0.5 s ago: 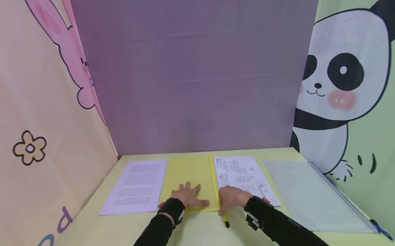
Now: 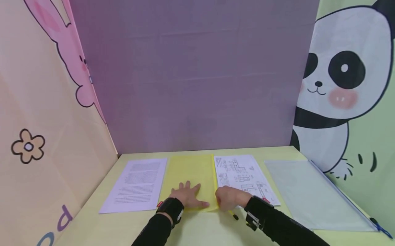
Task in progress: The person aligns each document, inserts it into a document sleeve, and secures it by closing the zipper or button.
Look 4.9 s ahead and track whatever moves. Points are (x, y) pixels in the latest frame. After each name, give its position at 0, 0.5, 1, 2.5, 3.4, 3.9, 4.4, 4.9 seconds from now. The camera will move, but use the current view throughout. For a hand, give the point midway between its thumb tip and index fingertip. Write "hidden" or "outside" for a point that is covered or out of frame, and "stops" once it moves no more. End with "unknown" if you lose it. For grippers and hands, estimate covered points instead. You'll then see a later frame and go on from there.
yellow zipper document sleeve: (190, 179) (190, 179) (191, 180) (191, 181) (192, 180) (200, 183) stops
left hand: (205, 195) (206, 194) (205, 196) (204, 197) (207, 196) (212, 200) stops
right hand: (223, 206) (223, 205) (221, 207) (214, 203) (216, 197) (224, 210) (224, 222) (217, 228)

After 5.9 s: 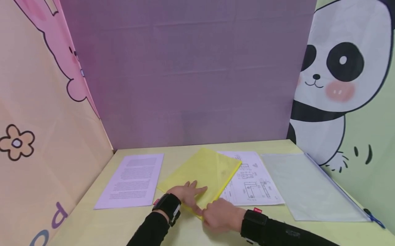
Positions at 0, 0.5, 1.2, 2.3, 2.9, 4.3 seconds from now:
right hand: (208, 222) (209, 221) (216, 210) (218, 205) (218, 203) (220, 201)

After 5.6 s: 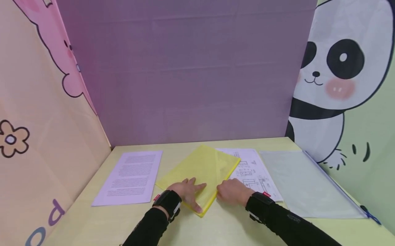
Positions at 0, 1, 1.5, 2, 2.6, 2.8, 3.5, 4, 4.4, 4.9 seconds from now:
right hand: (221, 196) (223, 193) (225, 191) (226, 189) (228, 188) (229, 187) (230, 183) stops

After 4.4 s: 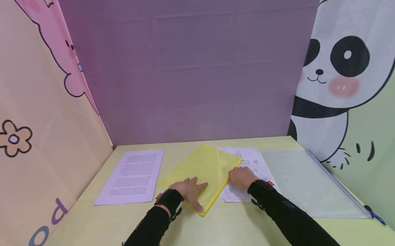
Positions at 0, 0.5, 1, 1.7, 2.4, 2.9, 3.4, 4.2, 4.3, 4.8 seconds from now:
right hand: (233, 180) (234, 180) (235, 187) (233, 196) (237, 193) (240, 191) (241, 191) (246, 188) (246, 187) (251, 186)

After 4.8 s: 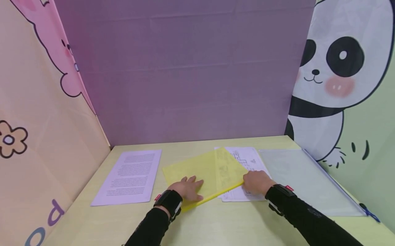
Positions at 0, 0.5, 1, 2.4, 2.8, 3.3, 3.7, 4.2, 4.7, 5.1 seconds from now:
yellow zipper document sleeve: (207, 175) (207, 175) (207, 175) (207, 175) (205, 179) (200, 181) (199, 179) (192, 173) stops
right hand: (248, 186) (250, 185) (255, 182) (224, 193) (226, 194) (226, 187) (218, 192) (214, 200) (212, 196) (242, 168)

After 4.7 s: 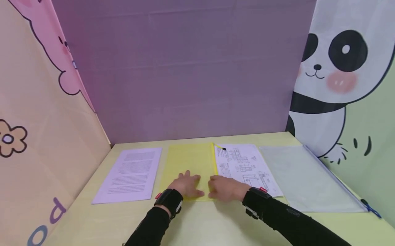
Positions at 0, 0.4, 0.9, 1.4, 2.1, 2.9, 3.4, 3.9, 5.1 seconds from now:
white sheet with diagrams: (244, 169) (244, 169) (244, 169) (244, 169) (250, 170) (256, 172) stops
left hand: (202, 186) (203, 186) (202, 186) (203, 186) (203, 186) (203, 186) (208, 178) (213, 188) (214, 190)
right hand: (213, 193) (242, 166) (266, 166) (267, 165) unknown

